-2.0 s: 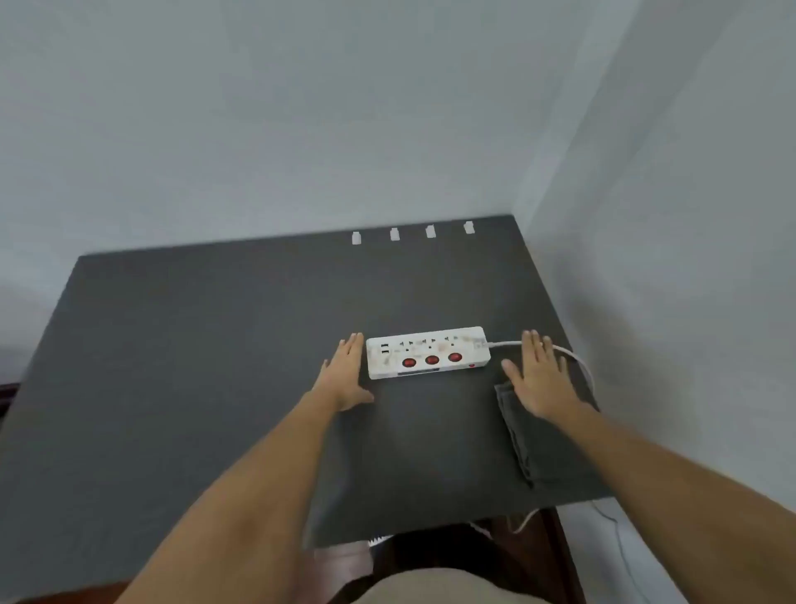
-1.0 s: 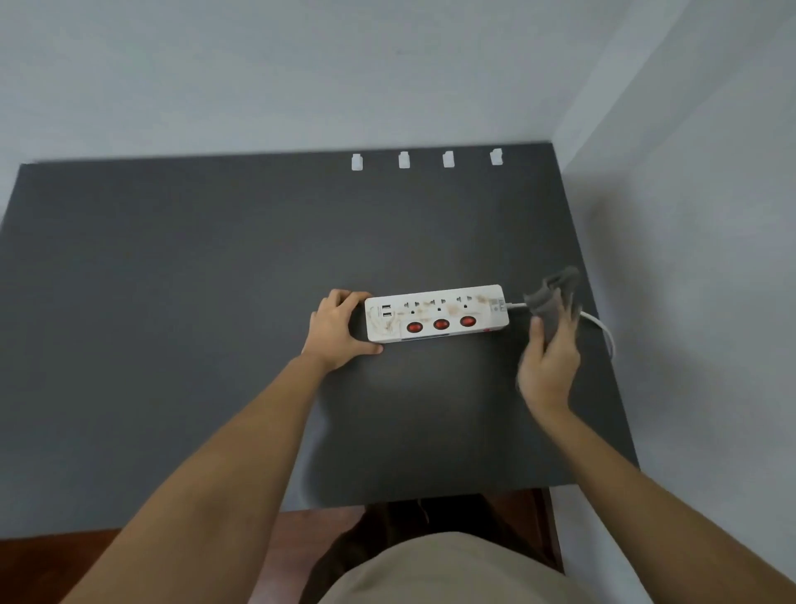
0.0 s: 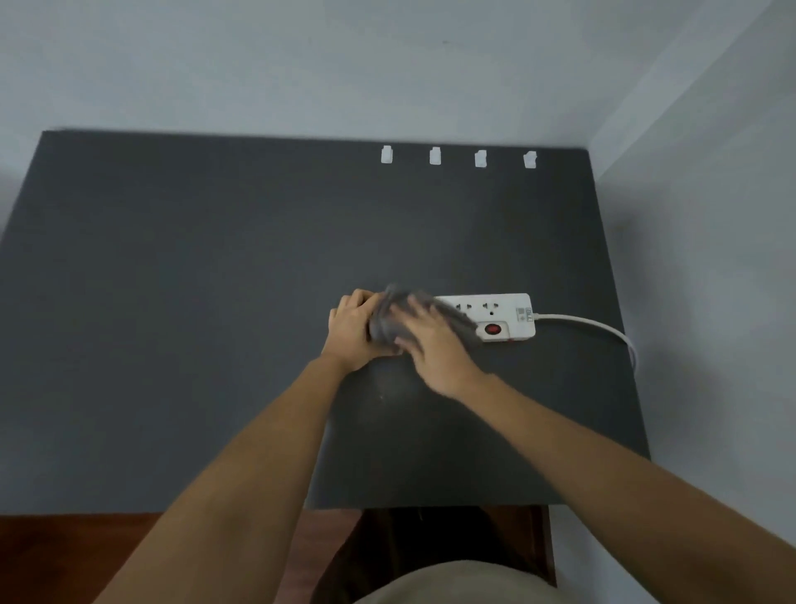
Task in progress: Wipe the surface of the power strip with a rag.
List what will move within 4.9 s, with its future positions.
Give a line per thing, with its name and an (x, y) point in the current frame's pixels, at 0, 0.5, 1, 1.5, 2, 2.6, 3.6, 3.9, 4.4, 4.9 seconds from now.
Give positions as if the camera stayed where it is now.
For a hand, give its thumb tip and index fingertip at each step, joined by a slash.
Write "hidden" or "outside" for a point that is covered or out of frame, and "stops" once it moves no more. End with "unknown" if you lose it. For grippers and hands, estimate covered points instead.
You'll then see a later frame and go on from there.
white power strip with cord: (459, 314) (460, 314) (473, 317) (503, 313) (532, 269) (527, 258) (566, 286) (569, 287) (527, 251) (476, 230)
gray rag: (417, 319) (458, 333) (591, 307) (503, 315) (586, 299) (573, 269) (600, 263) (613, 252) (648, 237) (641, 265)
left hand: (400, 343)/(390, 297) (401, 347)/(395, 297) (422, 323)/(411, 290) (457, 306)/(442, 300) (471, 277)/(453, 261) (463, 269)/(457, 245) (525, 296)/(489, 231) (524, 280)/(484, 211) (476, 244)/(440, 196) (398, 205)/(365, 165)
right hand: (399, 342)/(391, 315) (465, 336)/(460, 312) (592, 303)/(596, 298) (488, 338)/(488, 300) (538, 329)/(529, 275) (544, 302)/(523, 265) (541, 243)/(525, 262) (552, 237)/(532, 238) (617, 230)/(593, 209) (629, 192)/(633, 252)

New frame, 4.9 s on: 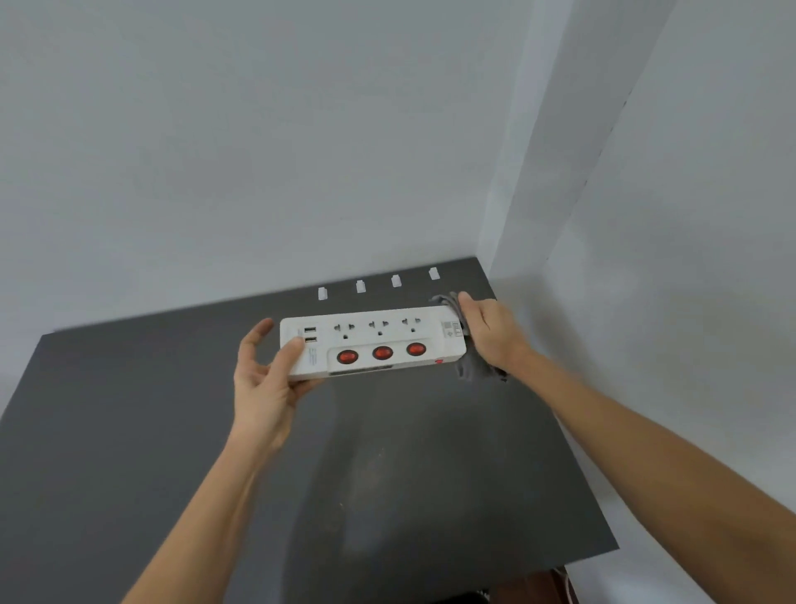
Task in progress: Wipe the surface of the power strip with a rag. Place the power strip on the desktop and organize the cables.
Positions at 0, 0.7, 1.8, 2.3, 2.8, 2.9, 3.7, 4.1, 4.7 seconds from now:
white power strip with cord: (372, 341) (315, 346) (321, 331) (321, 331) (321, 331) (321, 331) (321, 331) (321, 331) (294, 323)
gray rag: (474, 342) (547, 324) (476, 325) (459, 377) (438, 405) (419, 421) (345, 522) (361, 517) (361, 517)
left hand: (297, 341)/(275, 318) (266, 350)/(273, 351) (374, 337)/(369, 336) (447, 338)/(441, 343) (410, 418)/(424, 398) (388, 441)/(403, 417) (318, 520)/(322, 501) (345, 362)/(333, 359) (354, 321)/(356, 318)
right hand: (462, 294)/(481, 332) (532, 282)/(537, 302) (501, 283)/(466, 293) (491, 338)/(494, 329) (464, 425)/(458, 397) (447, 446)/(441, 414) (395, 492)/(387, 461) (459, 347)/(456, 329) (429, 309)/(426, 310)

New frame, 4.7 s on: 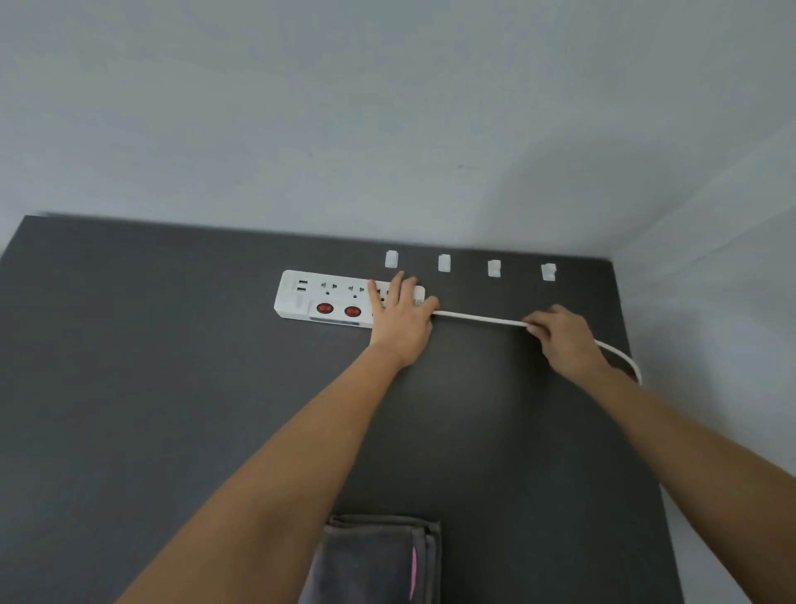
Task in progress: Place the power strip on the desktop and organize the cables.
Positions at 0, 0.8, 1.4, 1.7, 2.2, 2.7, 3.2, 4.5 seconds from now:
white power strip with cord: (350, 300) (253, 248) (249, 253) (250, 249) (257, 249) (266, 249) stops
left hand: (427, 315)/(430, 307) (363, 253)/(340, 257) (357, 248)/(331, 244) (422, 266)/(418, 255) (426, 255)/(421, 251) (475, 265)/(469, 263) (481, 263)/(481, 250) (340, 263)/(313, 240)
right hand: (534, 327)/(527, 325) (390, 254)/(393, 259) (414, 247)/(414, 249) (442, 259)/(439, 262) (445, 256)/(444, 258) (490, 263)/(495, 272) (512, 255)/(510, 258) (587, 290)/(579, 283)

